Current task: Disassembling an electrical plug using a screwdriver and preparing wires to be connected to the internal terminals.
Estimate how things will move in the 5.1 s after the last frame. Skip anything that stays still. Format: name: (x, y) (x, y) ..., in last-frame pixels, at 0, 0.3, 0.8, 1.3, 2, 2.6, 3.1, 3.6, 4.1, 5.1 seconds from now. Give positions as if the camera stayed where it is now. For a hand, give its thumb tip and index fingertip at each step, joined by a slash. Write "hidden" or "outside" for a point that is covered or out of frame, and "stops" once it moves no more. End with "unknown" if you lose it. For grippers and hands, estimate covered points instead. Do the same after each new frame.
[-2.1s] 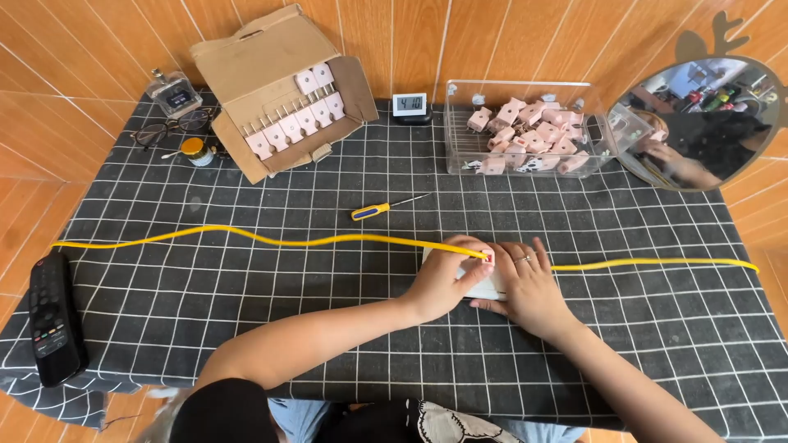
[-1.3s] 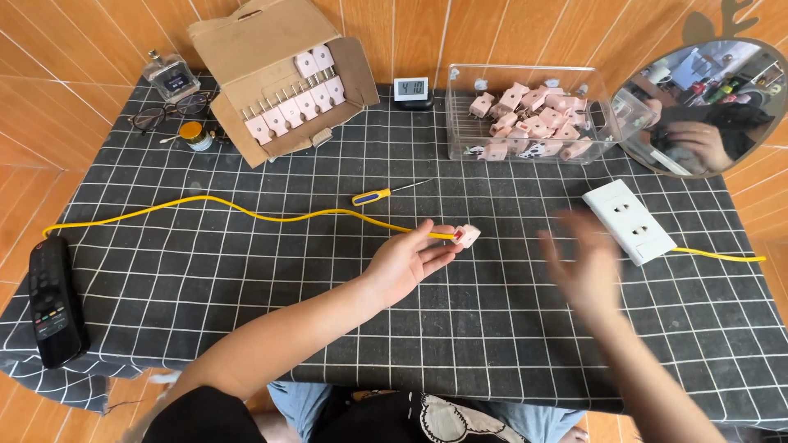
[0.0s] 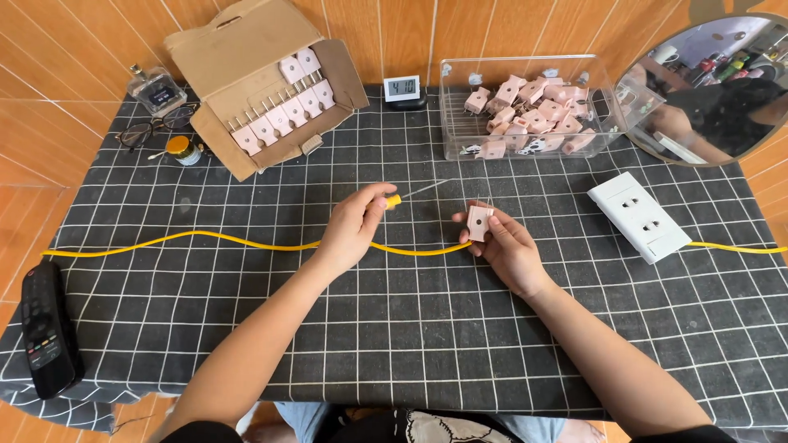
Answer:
yellow-handled screwdriver: (395, 199) (416, 228) (423, 239) (424, 237) (418, 231) (416, 234) (417, 235) (421, 217) (427, 221) (423, 225)
yellow cable with stripped end: (259, 245) (261, 251) (267, 251) (272, 253) (267, 248) (267, 244) (270, 243) (271, 252) (272, 242) (267, 244)
pink plug casing half: (480, 223) (483, 224) (482, 226) (487, 225) (479, 225) (482, 224) (483, 223) (491, 208) (488, 223) (489, 222)
left hand: (383, 200)/(394, 185) (413, 235)/(423, 221) (413, 244)/(431, 241) (419, 241)/(430, 228) (410, 237)/(424, 217) (409, 229)/(419, 223) (410, 230)/(416, 226) (415, 223)/(425, 207) (422, 230)/(433, 226) (428, 229)/(432, 216)
right hand: (491, 218)/(468, 200) (496, 217)/(473, 199) (495, 221)/(473, 199) (487, 222)/(480, 199) (474, 224)/(473, 205) (476, 223)/(475, 204) (477, 223)/(476, 206) (485, 203)/(482, 192) (482, 220)/(478, 205) (484, 218)/(479, 204)

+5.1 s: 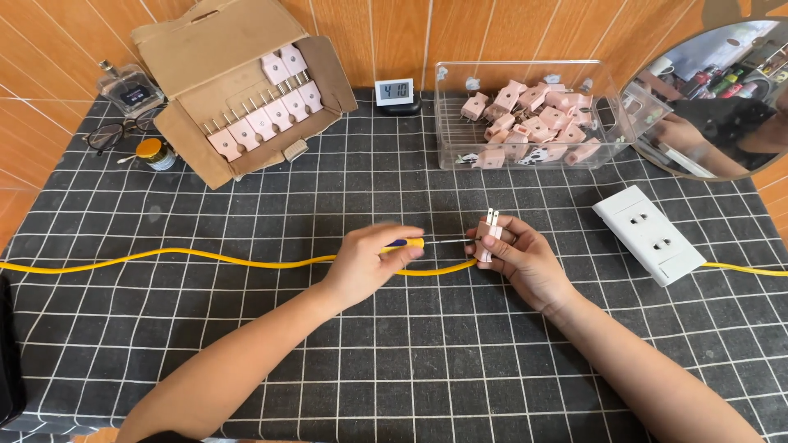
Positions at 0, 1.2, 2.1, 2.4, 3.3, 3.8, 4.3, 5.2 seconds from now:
yellow-handled screwdriver: (415, 244) (410, 266) (412, 301) (413, 303) (409, 315) (412, 328) (413, 240) (420, 247)
yellow cable with stripped end: (240, 262) (249, 260) (251, 262) (251, 262) (258, 271) (258, 274) (255, 265) (256, 263)
pink plug casing half: (488, 241) (496, 250) (539, 215) stops
metal plug prong: hidden hidden (475, 204) (477, 208) (482, 224) (478, 227) (484, 230) (485, 237)
left hand: (420, 248)/(425, 234) (409, 255)/(412, 245) (426, 282)/(430, 266) (427, 280)/(433, 264) (425, 278)/(438, 265) (426, 289)/(445, 282) (412, 249)/(415, 220) (412, 254)/(427, 240)
right hand: (482, 237)/(477, 221) (498, 219)/(486, 234) (524, 209)/(520, 198) (500, 237)/(516, 209) (558, 200)/(526, 236) (492, 235)/(488, 234) (502, 229)/(492, 223) (499, 229)/(498, 219)

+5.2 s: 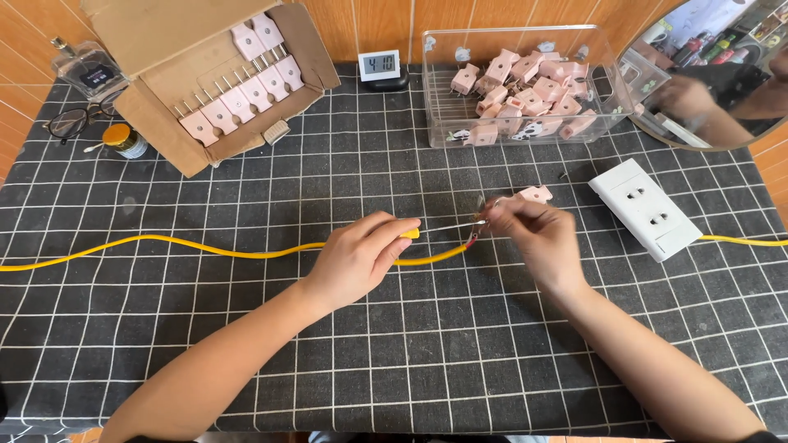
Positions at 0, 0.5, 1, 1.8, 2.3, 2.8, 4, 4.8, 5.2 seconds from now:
yellow-handled screwdriver: (412, 231) (404, 226) (403, 225) (418, 261) (422, 263) (408, 228) (407, 236) stops
metal plug prong: (479, 219) (470, 227) (470, 227) (462, 212) (479, 216) stops
metal plug prong: (488, 209) (478, 228) (478, 228) (469, 212) (490, 210) (487, 211) (487, 214) stops
left hand: (404, 239)/(419, 224) (399, 235)/(410, 218) (397, 232)/(409, 216) (408, 261)/(417, 249) (425, 269)/(429, 240) (403, 234)/(409, 221) (399, 235)/(412, 228) (399, 230)/(408, 229) (397, 228)/(404, 226)

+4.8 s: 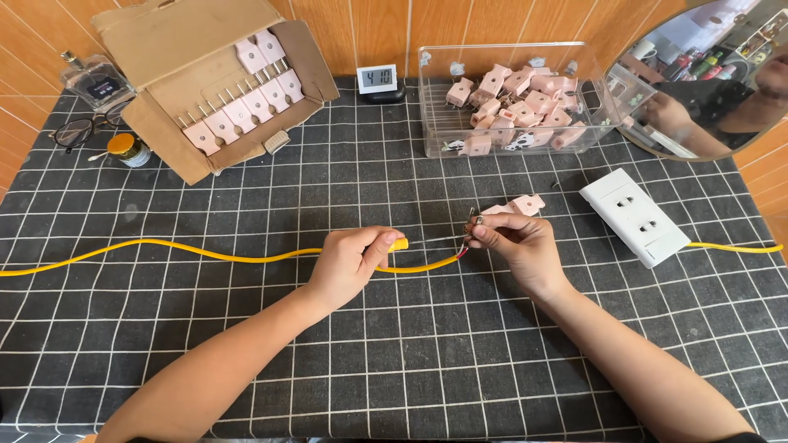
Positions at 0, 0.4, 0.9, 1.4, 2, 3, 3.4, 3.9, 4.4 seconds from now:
yellow-handled screwdriver: (401, 244) (398, 242) (414, 283) (418, 288) (417, 278) (402, 239) stops
metal plug prong: (472, 221) (470, 222) (468, 215) (470, 216) (441, 214) stops
left hand: (395, 236)/(404, 235) (393, 234)/(400, 233) (408, 275)/(412, 263) (407, 278)/(412, 269) (421, 282)/(423, 254) (393, 243)/(403, 236) (392, 241)/(404, 234) (396, 239)/(405, 233) (391, 236)/(398, 236)
right hand: (472, 227)/(473, 218) (471, 228)/(470, 219) (478, 219)/(472, 211) (485, 212)/(484, 199) (477, 223)/(467, 216) (481, 225)/(474, 221) (475, 230)/(472, 226) (474, 229)/(472, 225) (469, 231)/(467, 226)

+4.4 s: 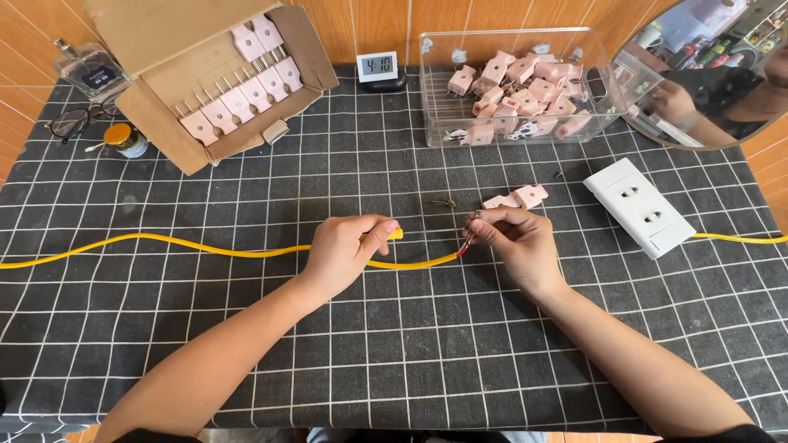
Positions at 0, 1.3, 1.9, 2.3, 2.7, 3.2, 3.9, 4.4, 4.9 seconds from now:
yellow-handled screwdriver: (398, 233) (391, 250) (404, 310) (403, 306) (402, 306) (402, 306) (396, 295) (402, 255) (400, 259)
yellow cable with stripped end: (240, 253) (219, 198) stops
pink plug casing half: (499, 203) (499, 203) (499, 203) (499, 203) (499, 203) (497, 212) (493, 219) (471, 204) (464, 220)
metal plug prong: (472, 224) hidden (435, 270) (432, 265) (431, 266) (432, 264) (434, 259) (447, 226) (444, 219)
left hand: (392, 226)/(399, 226) (397, 225)/(410, 209) (425, 277)/(431, 269) (422, 272)/(427, 266) (419, 273)/(424, 268) (417, 270)/(425, 266) (420, 260)/(429, 255) (431, 225)/(445, 219) (432, 221)/(441, 214)
right hand: (471, 221)/(469, 216) (462, 235)/(459, 232) (470, 251)/(462, 224) (523, 227)/(508, 196) (503, 230)/(494, 196) (494, 226)/(492, 200) (482, 220)/(471, 224) (460, 206)/(459, 225) (447, 234)/(454, 242)

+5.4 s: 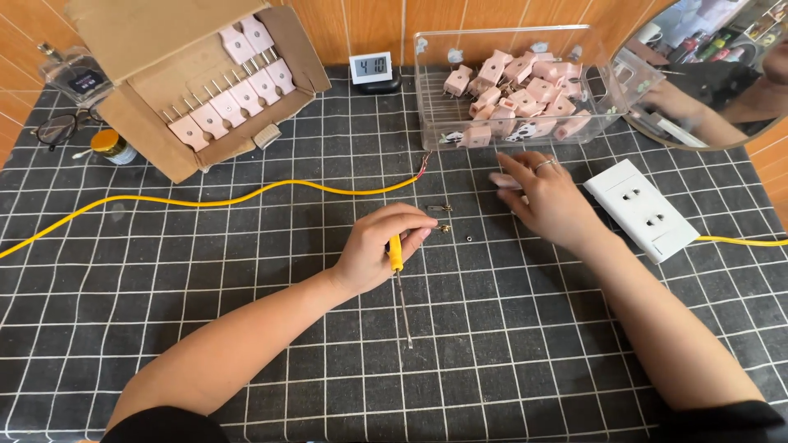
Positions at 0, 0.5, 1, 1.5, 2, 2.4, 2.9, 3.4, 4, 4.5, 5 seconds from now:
yellow-handled screwdriver: (398, 267) (401, 267) (390, 274) (403, 282) (395, 259) (377, 232) (403, 199) (421, 204) (426, 227) stops
pink plug casing half: (532, 206) (531, 208) (464, 238) (455, 252) (461, 239) (486, 217) (493, 205) (492, 202) (487, 204) (485, 207) (482, 208)
metal plug prong: (443, 228) (444, 231) (447, 237) (450, 250) hidden hidden hidden (489, 202) (486, 199) (482, 201) (477, 201)
left hand: (428, 231)/(438, 224) (430, 232)/(441, 226) (431, 235)/(441, 228) (436, 243)/(446, 240) (427, 225)/(437, 216) (412, 211)/(419, 200) (416, 206)/(412, 185) (411, 217)/(414, 205) (424, 228)/(428, 222) (427, 237)/(434, 229) (432, 246)/(435, 223)
right hand: (506, 190)/(501, 158) (527, 222)/(517, 201) (458, 255)/(436, 241) (437, 266)/(439, 274) (455, 237)/(451, 257) (482, 204)/(473, 230) (486, 191)/(473, 205) (483, 197)/(474, 193) (474, 204)/(468, 210) (473, 208)/(468, 212) (472, 212)/(471, 222)

